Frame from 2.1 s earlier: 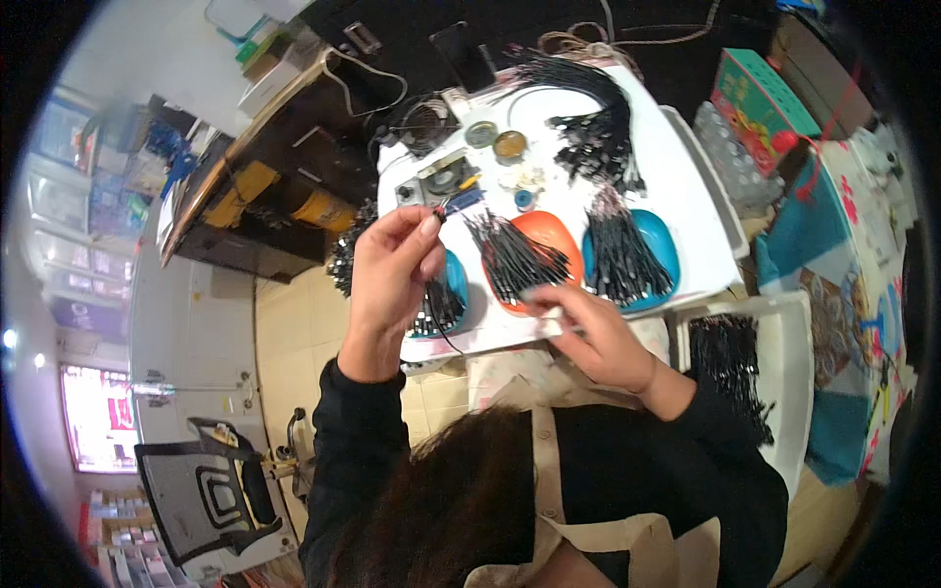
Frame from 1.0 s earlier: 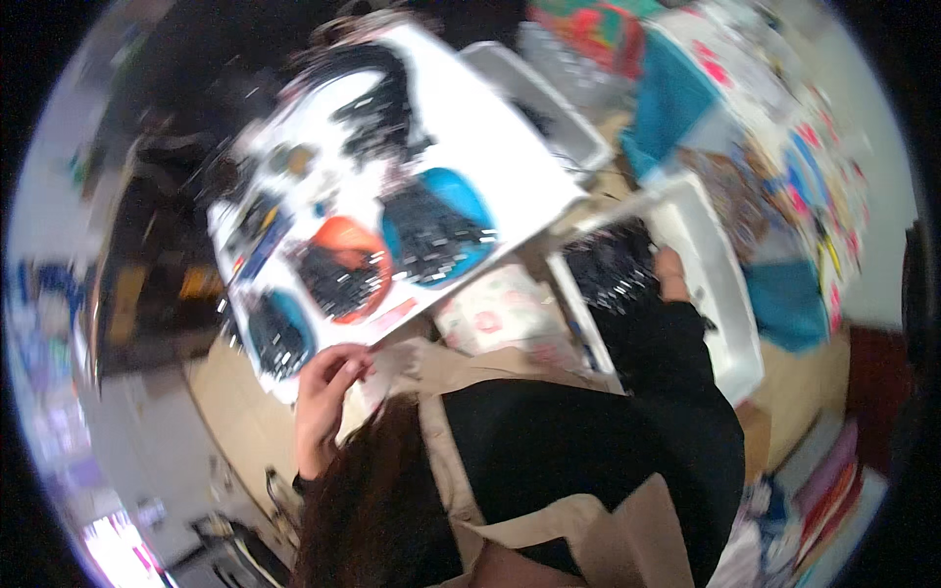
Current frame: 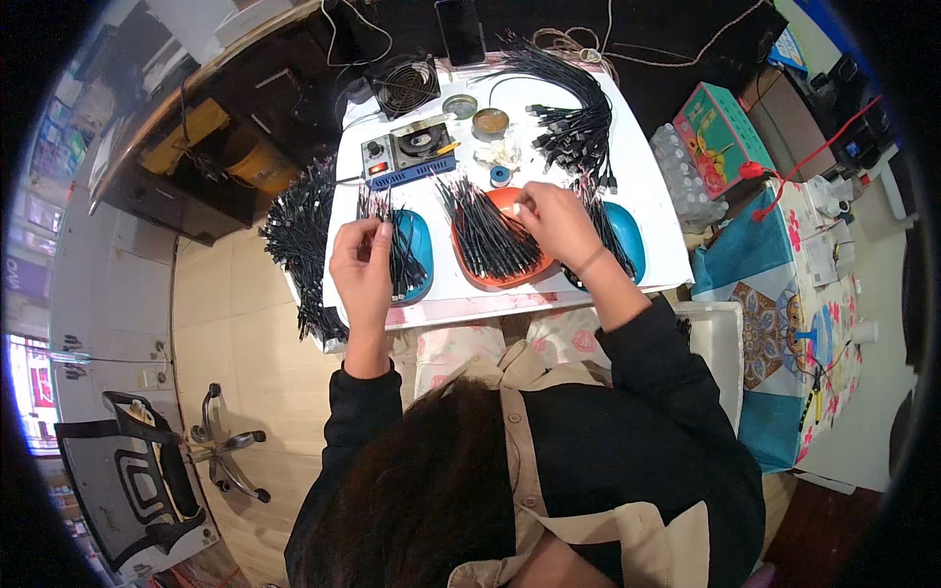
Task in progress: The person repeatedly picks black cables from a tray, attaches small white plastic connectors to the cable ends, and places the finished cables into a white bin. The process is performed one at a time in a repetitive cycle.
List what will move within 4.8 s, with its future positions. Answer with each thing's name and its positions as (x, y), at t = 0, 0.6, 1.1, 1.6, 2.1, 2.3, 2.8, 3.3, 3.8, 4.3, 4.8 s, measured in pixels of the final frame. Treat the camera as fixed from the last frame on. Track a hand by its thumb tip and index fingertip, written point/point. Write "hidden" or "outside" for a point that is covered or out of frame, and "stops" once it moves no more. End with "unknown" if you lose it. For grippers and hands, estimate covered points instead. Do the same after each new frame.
short black cable: (390, 235) (442, 295) (485, 280) (480, 283) (508, 309) (517, 321) (509, 381) (539, 317) (516, 322) (525, 316) (538, 314)
short black cable: hidden (509, 236) (503, 274) (488, 269) (511, 306) (520, 321) (515, 381) (542, 317) (519, 323) (527, 316) (542, 315)
short black cable: hidden hidden hidden hidden hidden hidden hidden hidden (611, 244) (609, 240) (554, 311)
left hand: (384, 229)/(381, 229) (436, 251)/(447, 249) (471, 241)/(487, 239) (478, 244)/(493, 243) (507, 280)/(523, 272) (516, 291)/(528, 282) (519, 319)/(534, 322) (537, 324)/(547, 307) (528, 282)/(535, 279) (528, 277)/(535, 274) (538, 271)/(545, 265)
right hand: (522, 207)/(524, 205) (518, 234)/(524, 231) (508, 287)/(510, 281) (520, 246)/(521, 244) (522, 278)/(528, 270) (545, 290)/(546, 284) (552, 309)/(541, 297) (565, 300)/(550, 288) (620, 233)/(625, 227) (615, 229)/(622, 232) (555, 300)/(563, 295)

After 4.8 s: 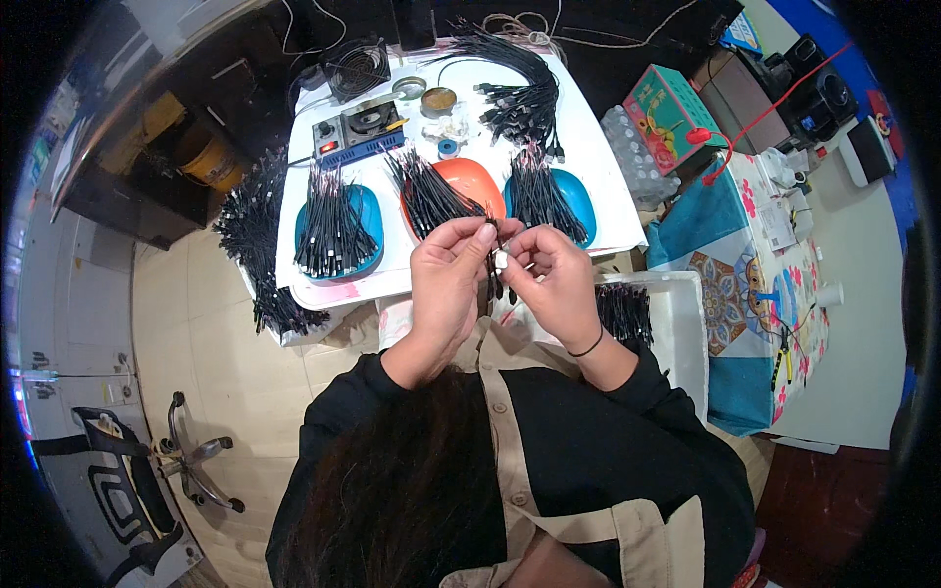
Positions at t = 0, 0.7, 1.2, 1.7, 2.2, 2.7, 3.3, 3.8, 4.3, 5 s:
short black cable: (490, 272) (492, 273) (488, 289) (488, 297) (473, 285) (467, 292) (452, 314) (522, 196) (454, 284) (480, 281)
short black cable: (494, 272) (494, 273) (489, 289) (491, 297) (476, 285) (470, 292) (457, 315) (524, 196) (458, 285) (481, 281)
short black cable: (506, 268) (497, 267) (491, 285) (485, 300) (474, 287) (468, 295) (460, 320) (527, 197) (460, 289) (482, 282)
long black USB cable: hidden hidden hidden hidden (552, 97) (554, 93) (564, 109) (530, 260) (482, 182) (499, 233)
left hand: (487, 228)/(494, 223) (495, 245)/(501, 236) (496, 240)/(510, 235) (502, 255)/(517, 251) (489, 252)/(498, 256) (481, 256)/(491, 260) (455, 258)/(468, 264) (522, 146)/(539, 150) (465, 222)/(482, 218) (491, 235)/(503, 228)
right hand: (506, 259)/(514, 254) (517, 236)/(515, 225) (534, 223)/(523, 219) (522, 240)/(510, 235) (566, 128)/(568, 138) (549, 125)/(558, 133) (574, 119)/(590, 126) (542, 326)/(549, 313) (535, 217)/(526, 203) (548, 212)/(545, 206)

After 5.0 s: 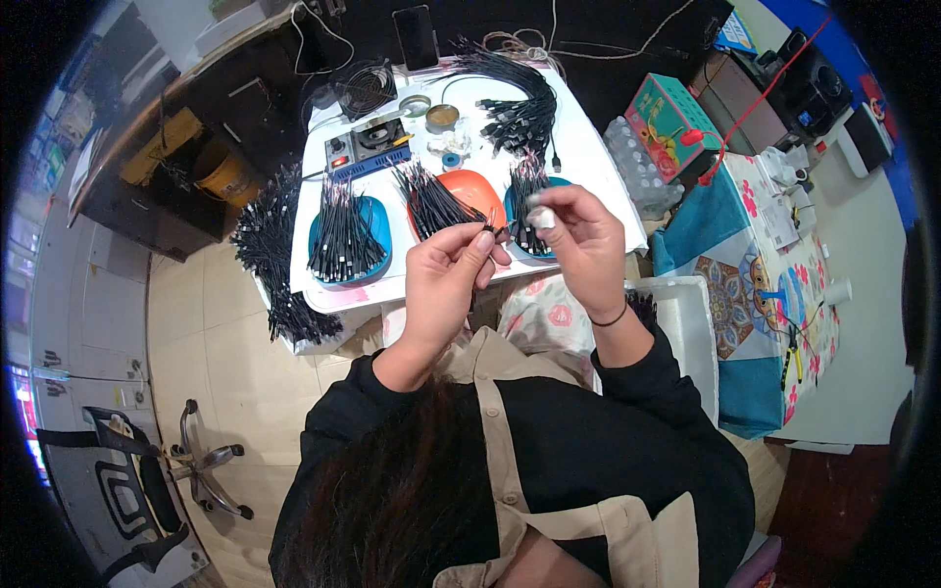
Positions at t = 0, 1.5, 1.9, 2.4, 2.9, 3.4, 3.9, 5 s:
short black cable: (478, 279) (515, 270) (513, 262) (507, 260) (460, 333) (462, 330) (430, 294) (511, 296)
short black cable: (479, 279) (515, 270) (513, 262) (507, 260) (462, 333) (464, 330) (430, 296) (511, 296)
short black cable: (479, 279) hidden hidden hidden (457, 335) (459, 331) hidden hidden
long black USB cable: (493, 232) (516, 265) (515, 254) (509, 253) (504, 280) (517, 283) (520, 271) (515, 290)
left hand: (487, 236)/(499, 229) (508, 271)/(520, 269) (508, 262)/(523, 262) (503, 262)/(514, 265) (504, 288)/(509, 294) (511, 290)/(520, 296) (513, 304)/(520, 276) (510, 306)/(515, 299)
right hand: (537, 211)/(535, 205) (531, 247)/(514, 248) (525, 240)/(508, 239) (519, 239)/(524, 251) (592, 211)/(585, 225) (543, 291)/(541, 270) (533, 282)/(527, 291) (535, 286)/(532, 273)

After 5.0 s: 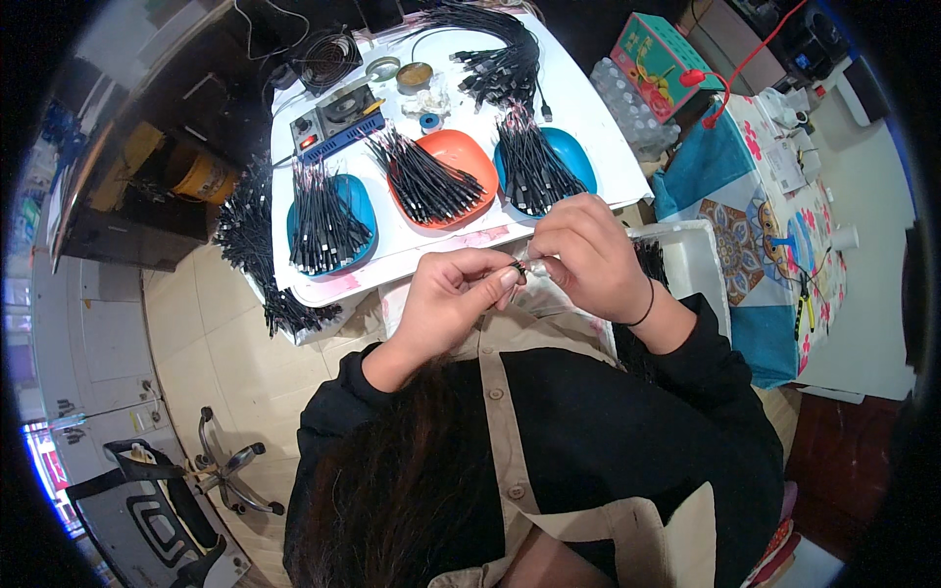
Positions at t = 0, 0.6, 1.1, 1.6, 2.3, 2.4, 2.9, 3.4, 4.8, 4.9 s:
short black cable: (515, 270) (479, 333) (489, 339) (496, 347) (487, 355) (491, 360) (495, 288) (470, 308) (346, 118) hidden
short black cable: (515, 270) (480, 333) (490, 339) (498, 347) (488, 355) (492, 360) (495, 288) (470, 308) (346, 118) hidden
short black cable: hidden hidden (492, 342) (499, 350) (490, 358) (494, 363) (495, 288) (470, 308) hidden hidden
long black USB cable: (519, 269) (504, 290) (501, 285) (516, 287) (507, 295) (511, 298) (510, 285) (493, 294) (367, 244) (367, 235)
left hand: (514, 281)/(518, 272) (495, 292)/(507, 288) (485, 288)/(504, 275) (493, 288)/(515, 277) (486, 297)/(509, 288) (490, 301)/(512, 296) (511, 296)/(518, 280) (493, 301)/(500, 284) (362, 117)/(360, 108) (388, 95)/(386, 87)
right hand: (540, 257)/(536, 244) (531, 288)/(521, 270) (559, 248)/(551, 224) (543, 283)/(539, 264) (535, 287)/(532, 274) (534, 290)/(535, 282) (535, 291)/(539, 273) (554, 287)/(551, 266) (524, 266)/(523, 256) (525, 260)/(522, 252)

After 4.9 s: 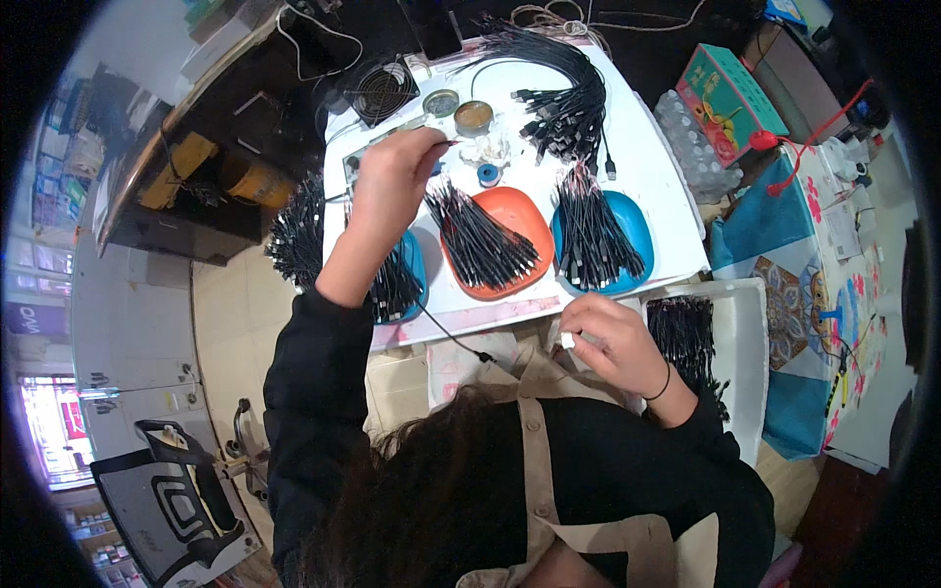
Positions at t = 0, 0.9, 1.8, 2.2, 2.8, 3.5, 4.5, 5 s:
long black USB cable: (416, 301) (413, 283) (413, 261) (403, 284) (402, 283) (426, 299) (746, 291) hidden
left hand: (443, 151)/(441, 142) (453, 123)/(460, 116) (393, 136)/(391, 129) (379, 156)/(381, 147) (379, 150)/(380, 151) (406, 167)/(402, 165) (553, 343)/(560, 332) (411, 294)/(410, 285)
right hand: (570, 342)/(569, 333) (579, 350)/(575, 337) (571, 356)/(568, 343) (564, 364)/(563, 350) (564, 358)/(563, 346) (570, 350)/(562, 337) (758, 357)/(757, 359) (716, 337)/(719, 334)

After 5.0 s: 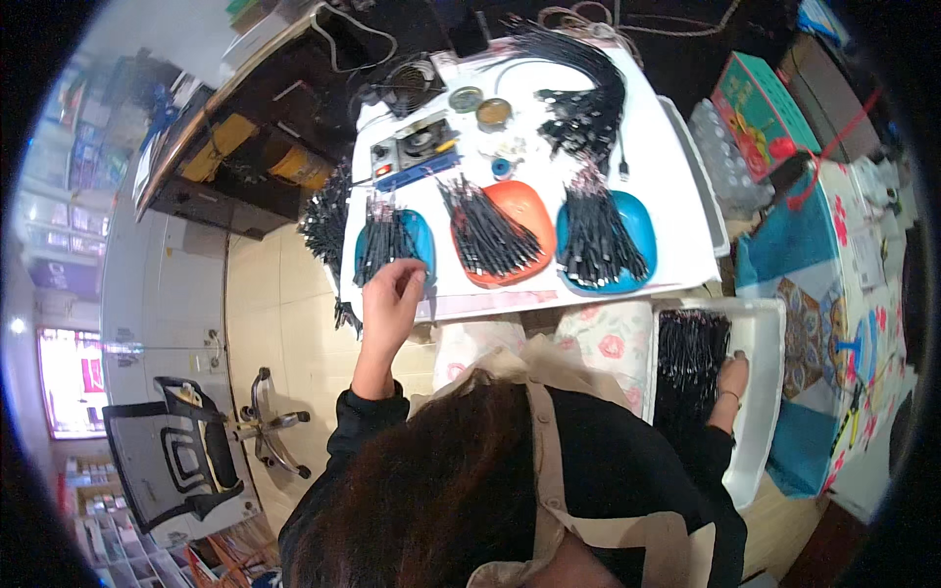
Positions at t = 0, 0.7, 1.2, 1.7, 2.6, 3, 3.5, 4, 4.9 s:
short black cable: hidden (396, 253) (442, 292) (432, 342) (439, 311) (439, 288) (467, 307) (470, 299) (475, 350)
short black cable: hidden hidden hidden hidden (515, 217) (490, 221) (474, 306) (474, 296) (477, 350)
left hand: (419, 276)/(420, 268) (396, 244)/(396, 244) (443, 292)/(452, 279) (436, 307)/(453, 303) (436, 283)/(447, 278) (429, 262)/(438, 251) (460, 271)/(469, 253) (468, 292)/(476, 279) (476, 303)/(493, 297)
right hand: (731, 357)/(735, 355) (512, 220)/(516, 214) (456, 276)/(449, 265) (456, 286)/(452, 278) (515, 203)/(521, 204) (499, 227)/(501, 219) (485, 293)/(486, 286) (483, 277)/(481, 265) (506, 275)/(494, 262)

